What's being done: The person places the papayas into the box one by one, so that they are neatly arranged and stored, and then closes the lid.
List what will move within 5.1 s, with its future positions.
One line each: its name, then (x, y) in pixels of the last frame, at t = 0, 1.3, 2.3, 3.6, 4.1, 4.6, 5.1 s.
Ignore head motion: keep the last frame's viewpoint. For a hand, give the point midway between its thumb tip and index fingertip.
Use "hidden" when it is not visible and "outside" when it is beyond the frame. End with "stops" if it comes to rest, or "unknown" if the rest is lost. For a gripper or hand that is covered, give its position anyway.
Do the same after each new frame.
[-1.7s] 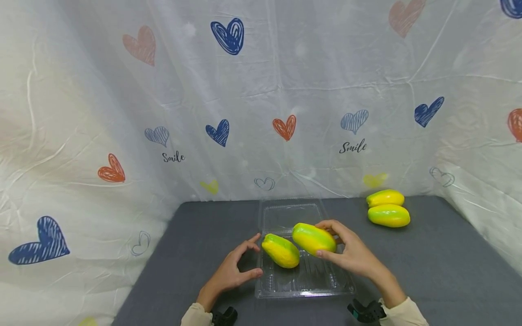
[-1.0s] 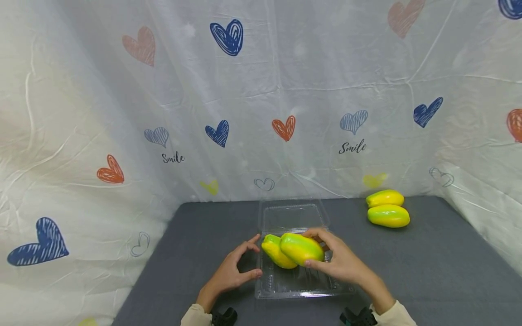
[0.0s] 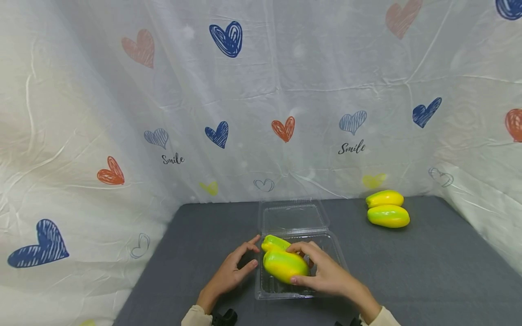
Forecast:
yellow-green papaya: (285, 267) (281, 278) stops
right hand: (287, 266) (282, 277) (283, 275) (302, 252) (308, 247) (317, 240) (325, 237)

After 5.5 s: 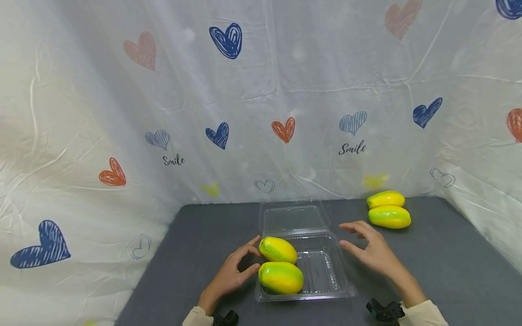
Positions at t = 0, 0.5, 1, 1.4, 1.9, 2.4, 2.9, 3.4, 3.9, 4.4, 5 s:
right hand: (338, 235) (349, 234) (356, 233) (359, 230) (368, 225) (377, 221) (386, 219) (390, 217) (390, 212) (391, 214) (392, 219)

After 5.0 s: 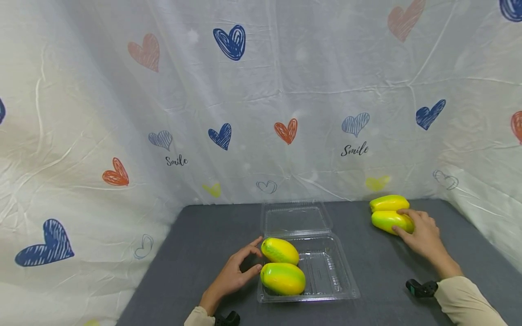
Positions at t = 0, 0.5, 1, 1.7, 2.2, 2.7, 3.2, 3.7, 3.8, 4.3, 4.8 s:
yellow-green papaya: (392, 223) (392, 223) (393, 225) (394, 224) (389, 222) (380, 222) (368, 222) (365, 222) stops
right hand: (395, 220) (394, 222) (394, 222) (395, 223) (391, 221) (383, 221) (370, 221) (367, 222) (367, 221) (364, 221) (363, 222)

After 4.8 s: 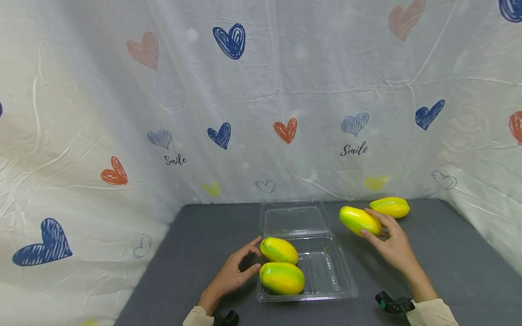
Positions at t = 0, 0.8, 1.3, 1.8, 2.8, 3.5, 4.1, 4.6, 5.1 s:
yellow-green papaya: (360, 222) (357, 222) (353, 223) (348, 224) (328, 235) (317, 245) (314, 248) stops
right hand: (362, 221) (359, 222) (355, 223) (350, 224) (330, 234) (318, 244) (314, 248) stops

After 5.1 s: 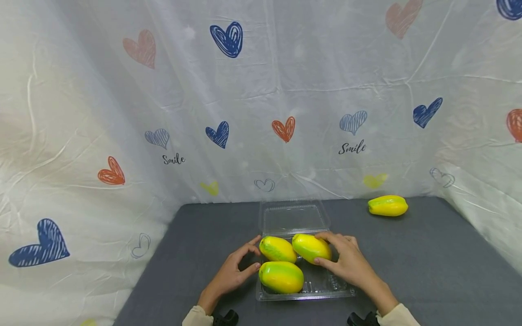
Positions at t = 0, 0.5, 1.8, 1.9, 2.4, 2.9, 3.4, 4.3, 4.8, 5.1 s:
right hand: (311, 250) (311, 251) (313, 246) (314, 245) (321, 239) (329, 234) (337, 231) (352, 227) (358, 226) (364, 225)

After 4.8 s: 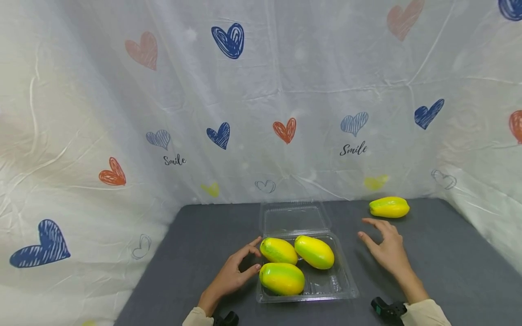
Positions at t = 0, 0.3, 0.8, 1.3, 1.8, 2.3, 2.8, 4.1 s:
right hand: (360, 228) (365, 226) (371, 226) (377, 223) (383, 219) (393, 215) (395, 210) (394, 204)

